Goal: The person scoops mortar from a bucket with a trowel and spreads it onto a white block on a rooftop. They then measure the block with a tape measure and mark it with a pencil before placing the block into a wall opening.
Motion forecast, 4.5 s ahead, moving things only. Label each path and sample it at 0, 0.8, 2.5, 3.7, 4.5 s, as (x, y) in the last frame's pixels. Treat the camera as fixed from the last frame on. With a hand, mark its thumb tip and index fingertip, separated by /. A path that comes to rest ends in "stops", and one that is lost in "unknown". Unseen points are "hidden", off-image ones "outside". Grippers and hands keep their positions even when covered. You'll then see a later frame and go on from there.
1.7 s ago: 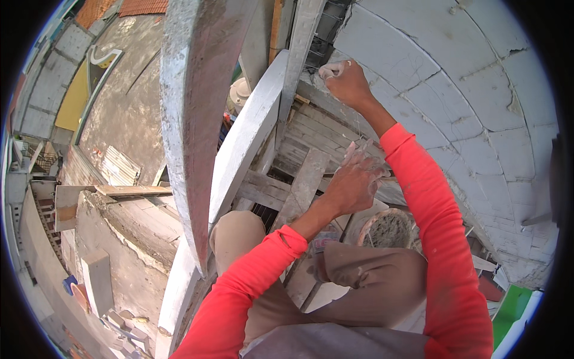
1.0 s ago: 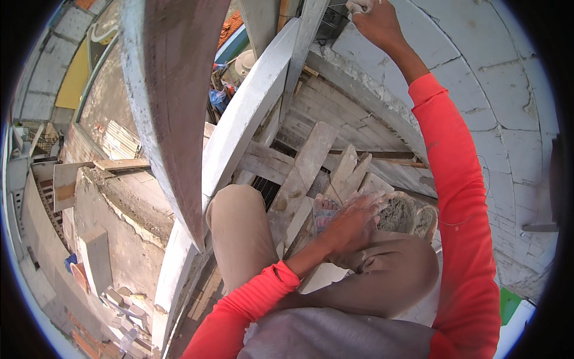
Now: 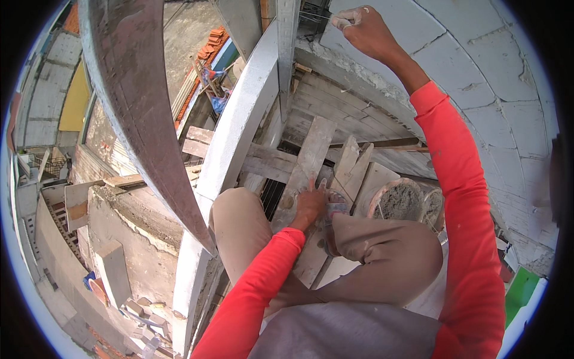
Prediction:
thin metal tie wire: (316, 16) (314, 6) (308, 28) outside (328, 8)
left hand: (330, 207)/(325, 183) (245, 74)/(234, 70) (252, 28)/(257, 22) outside outside
right hand: (339, 25)/(338, 24) (338, 9)/(328, 7) (335, 7)/(317, 22) outside outside

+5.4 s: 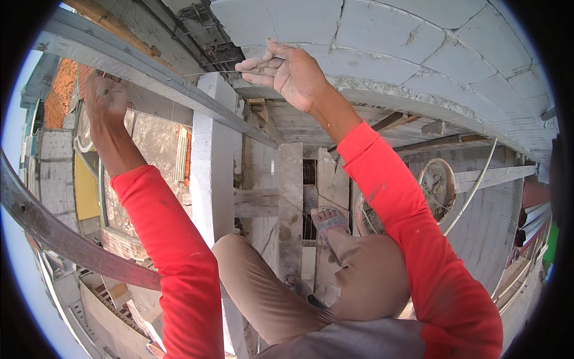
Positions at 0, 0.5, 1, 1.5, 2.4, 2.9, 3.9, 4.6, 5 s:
thin metal tie wire: (220, 72) (234, 115) (196, 95) (191, 96) (206, 88) (195, 98) (186, 60) (159, 74) (162, 63)
left hand: (98, 61)/(110, 52) (212, 107)/(224, 103) (221, 92)/(236, 97) (225, 100)/(241, 103) (227, 97)/(240, 101) (214, 106)/(226, 111) (141, 81)/(146, 71) (128, 74)/(138, 71) (78, 139)/(89, 104)
right hand: (272, 39)/(264, 57) (268, 120)/(252, 132) (331, 48)/(328, 73) (305, 110)/(275, 119) (176, 55)/(185, 63) outside/(377, 27) (169, 38)/(175, 46) (150, 64)/(155, 70) (151, 60)/(156, 63)

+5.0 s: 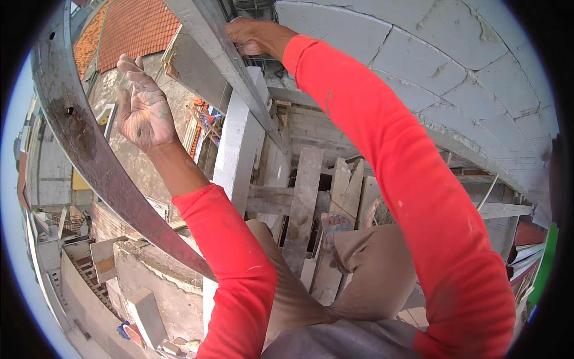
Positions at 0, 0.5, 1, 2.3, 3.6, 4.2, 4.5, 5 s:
thin metal tie wire: (220, 43) (226, 41) (227, 43) (236, 49) (262, 74) (192, 72) (222, 39) (223, 28)
left hand: (119, 91)/(135, 61) (110, 90)/(119, 74) (137, 106)/(143, 97) (88, 74)/(99, 73) (245, 61)/(228, 64) (222, 77)/(213, 77) (189, 32)/(198, 27) (209, 11)/(223, 10)
right hand: (206, 38)/(208, 43) (220, 38)/(221, 44) (221, 37)/(226, 52) (231, 35)/(226, 47) (291, 60)/(279, 77) (177, 82)/(182, 78) (231, 37)/(231, 33) (216, 3)/(204, 7)

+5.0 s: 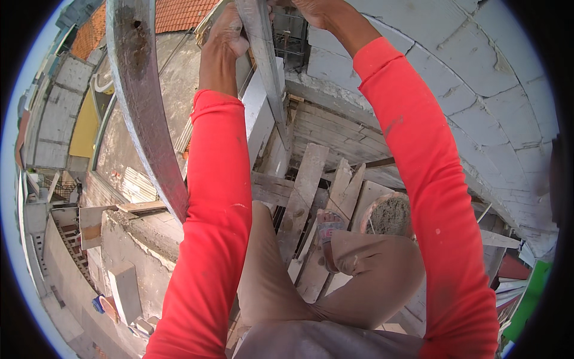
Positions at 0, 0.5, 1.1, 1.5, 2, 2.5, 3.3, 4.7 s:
thin metal tie wire: (260, 13) (263, 44) (247, 53) (262, 57) hidden hidden (279, 41) hidden
left hand: outside (239, 1)/outside (236, 9)/(256, 1) (234, 10)/outside (223, 5)/outside outside (334, 170)/(337, 152) (275, 294)/(273, 291)
right hand: outside (271, 23)/(264, 20) (251, 28)/(239, 17) outside outside (274, 19)/outside (323, 283)/(325, 270) (310, 268)/(315, 259)

